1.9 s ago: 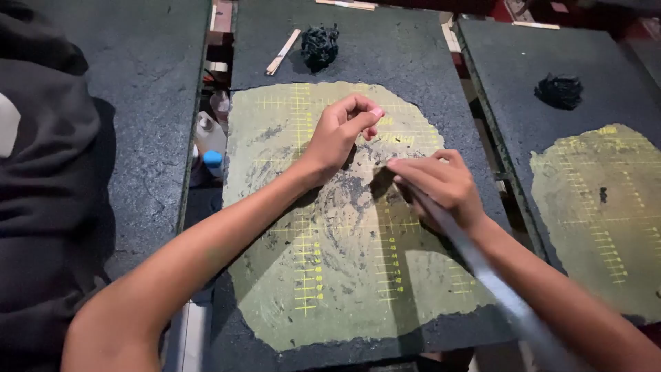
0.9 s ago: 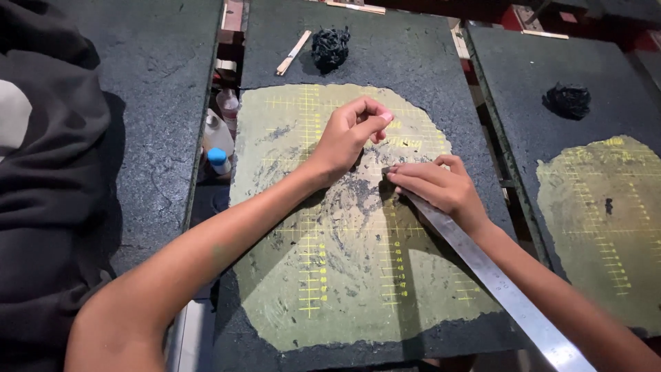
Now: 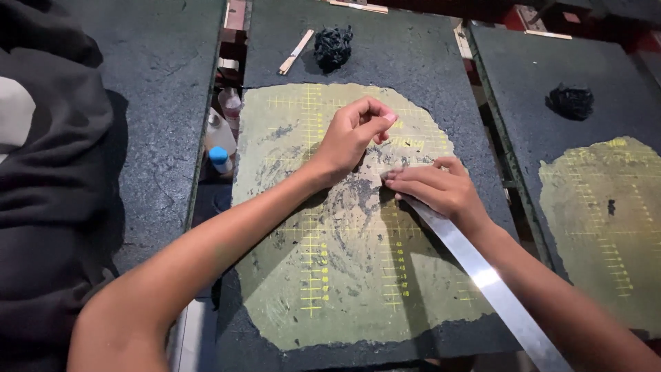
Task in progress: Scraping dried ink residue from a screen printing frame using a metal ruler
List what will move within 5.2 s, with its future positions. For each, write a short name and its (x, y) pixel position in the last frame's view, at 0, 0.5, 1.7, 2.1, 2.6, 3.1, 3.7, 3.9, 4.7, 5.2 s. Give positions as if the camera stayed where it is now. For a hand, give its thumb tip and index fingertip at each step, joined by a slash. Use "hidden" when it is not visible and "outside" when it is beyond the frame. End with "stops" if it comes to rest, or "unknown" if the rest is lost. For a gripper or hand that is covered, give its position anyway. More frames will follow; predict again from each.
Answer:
long metal ruler: (483, 277) (494, 229) hidden (520, 104) (503, 125) (519, 114) (514, 124) (508, 128) (505, 121) (507, 122)
left hand: (393, 117)/(394, 119) (393, 118)/(395, 119) (392, 119)/(393, 120) (413, 154)/(410, 135) (401, 181)/(412, 160) (400, 177)/(414, 155) (401, 181)/(402, 178) (399, 180)/(398, 182) (397, 181)/(390, 176) (400, 174)/(391, 169)
right hand: (397, 189)/(396, 187) (417, 179)/(410, 177) (412, 165)/(403, 162) (412, 162)/(419, 151) (404, 170)/(416, 162) (402, 160)/(414, 156) (399, 166)/(411, 162) (396, 168)/(406, 164) (397, 165)/(406, 162) (402, 158)/(412, 156)

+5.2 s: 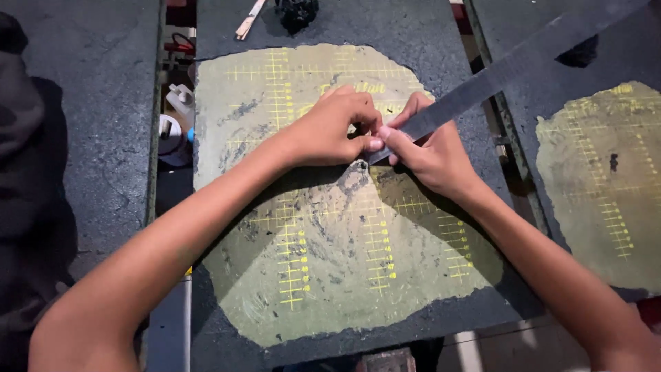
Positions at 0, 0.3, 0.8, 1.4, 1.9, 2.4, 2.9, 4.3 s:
long metal ruler: (500, 76) (491, 72) (502, 73) (500, 82) (491, 86) (483, 81) (489, 85) (470, 80)
left hand: (382, 146)/(372, 141) (375, 156)/(367, 151) (380, 150)/(366, 146) (378, 149)/(372, 147) (376, 161)/(367, 154) (382, 154)/(368, 149) (381, 143)/(374, 139) (368, 162)/(357, 154)
right hand: (382, 128)/(394, 125) (373, 139)/(384, 131) (379, 133)/(390, 127) (381, 130)/(393, 124) (378, 139)/(388, 134) (383, 129)/(391, 127) (380, 125)/(393, 124) (365, 143)/(371, 138)

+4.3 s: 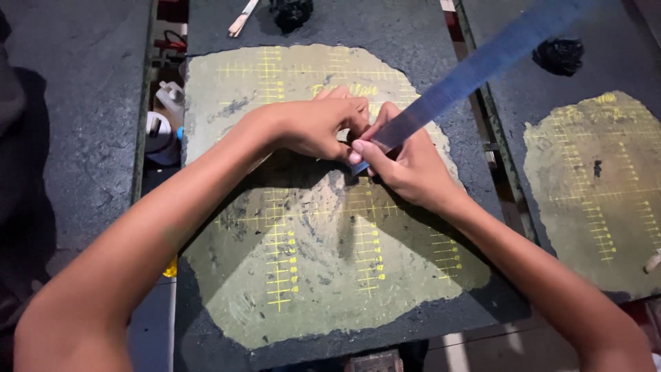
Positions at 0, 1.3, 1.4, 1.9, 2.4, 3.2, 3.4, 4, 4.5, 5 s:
long metal ruler: (460, 83) (345, 20) (344, 22) (334, 28) (321, 36) (337, 61) (342, 59) (317, 39) (333, 51) (333, 70)
left hand: (358, 163)/(347, 154) (322, 108)/(315, 97) (327, 112)/(326, 94) (347, 113)/(341, 108) (335, 134)/(324, 123) (334, 136)/(343, 135) (340, 139)/(332, 143) (338, 123)/(325, 129) (339, 130)/(319, 131) (338, 131)/(331, 137)
right hand: (356, 143)/(362, 138) (322, 112)/(322, 89) (320, 113)/(321, 91) (332, 131)/(328, 102) (334, 138)/(332, 129) (334, 143)/(327, 146) (330, 147)/(334, 150) (332, 145)/(343, 144) (331, 147)/(346, 148) (328, 147)/(328, 147)

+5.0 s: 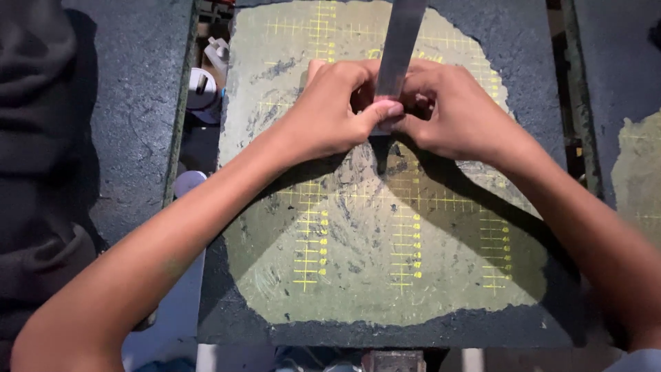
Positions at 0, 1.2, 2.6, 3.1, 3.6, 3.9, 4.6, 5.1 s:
long metal ruler: (403, 29) (401, 37) (602, 135) (572, 158) (607, 137) (585, 140) (613, 132) (574, 156)
left hand: (397, 104)/(387, 110) (402, 122)/(384, 135) outside/(307, 28) (328, 1)/(316, 33) (350, 49)/(327, 73) (357, 42)/(330, 67) (350, 58)/(331, 71) (363, 45)/(341, 60)
right hand: (382, 121)/(382, 122) (380, 138)/(382, 132) (437, 173)/(413, 153) (422, 174)/(405, 145) (425, 152)/(424, 151) (414, 156)/(417, 157) (421, 152)/(425, 146) (409, 160)/(404, 153)

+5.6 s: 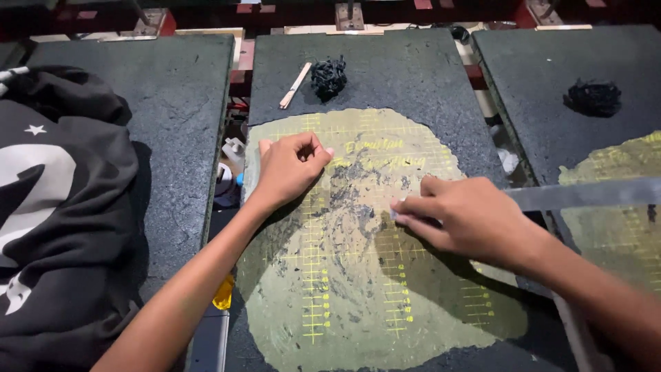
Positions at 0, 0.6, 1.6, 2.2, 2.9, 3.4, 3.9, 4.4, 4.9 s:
long metal ruler: (539, 198) (499, 221) (510, 211) (512, 210) (513, 202) (503, 211) (512, 210) (503, 233) (509, 215)
right hand: (402, 220)/(406, 220) (376, 220)/(380, 216) (384, 218)/(382, 216) (384, 218)/(384, 217) (385, 218)/(386, 216) (376, 218)/(381, 214) (384, 227)/(384, 221) (374, 227)/(381, 225) (377, 219)/(387, 215)

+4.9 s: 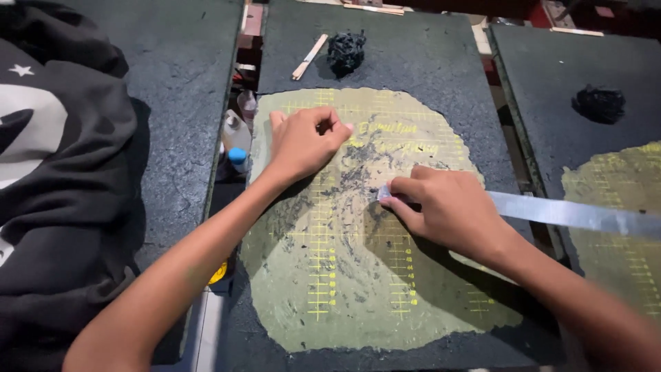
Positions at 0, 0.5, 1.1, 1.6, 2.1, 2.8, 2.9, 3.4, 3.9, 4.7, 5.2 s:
long metal ruler: (522, 208) (517, 203) (471, 65) (442, 83) (427, 92) (438, 97) (443, 90) (439, 108) (434, 113) (452, 111) (451, 108)
right hand: (387, 202)/(397, 200) (387, 203)/(393, 196) (370, 132)/(392, 136) (359, 143)/(387, 152) (354, 148)/(384, 158) (356, 135)/(382, 151) (357, 136)/(382, 151) (362, 138)/(386, 157) (361, 135)/(383, 157) (368, 132)/(388, 153) (367, 133)/(386, 156)

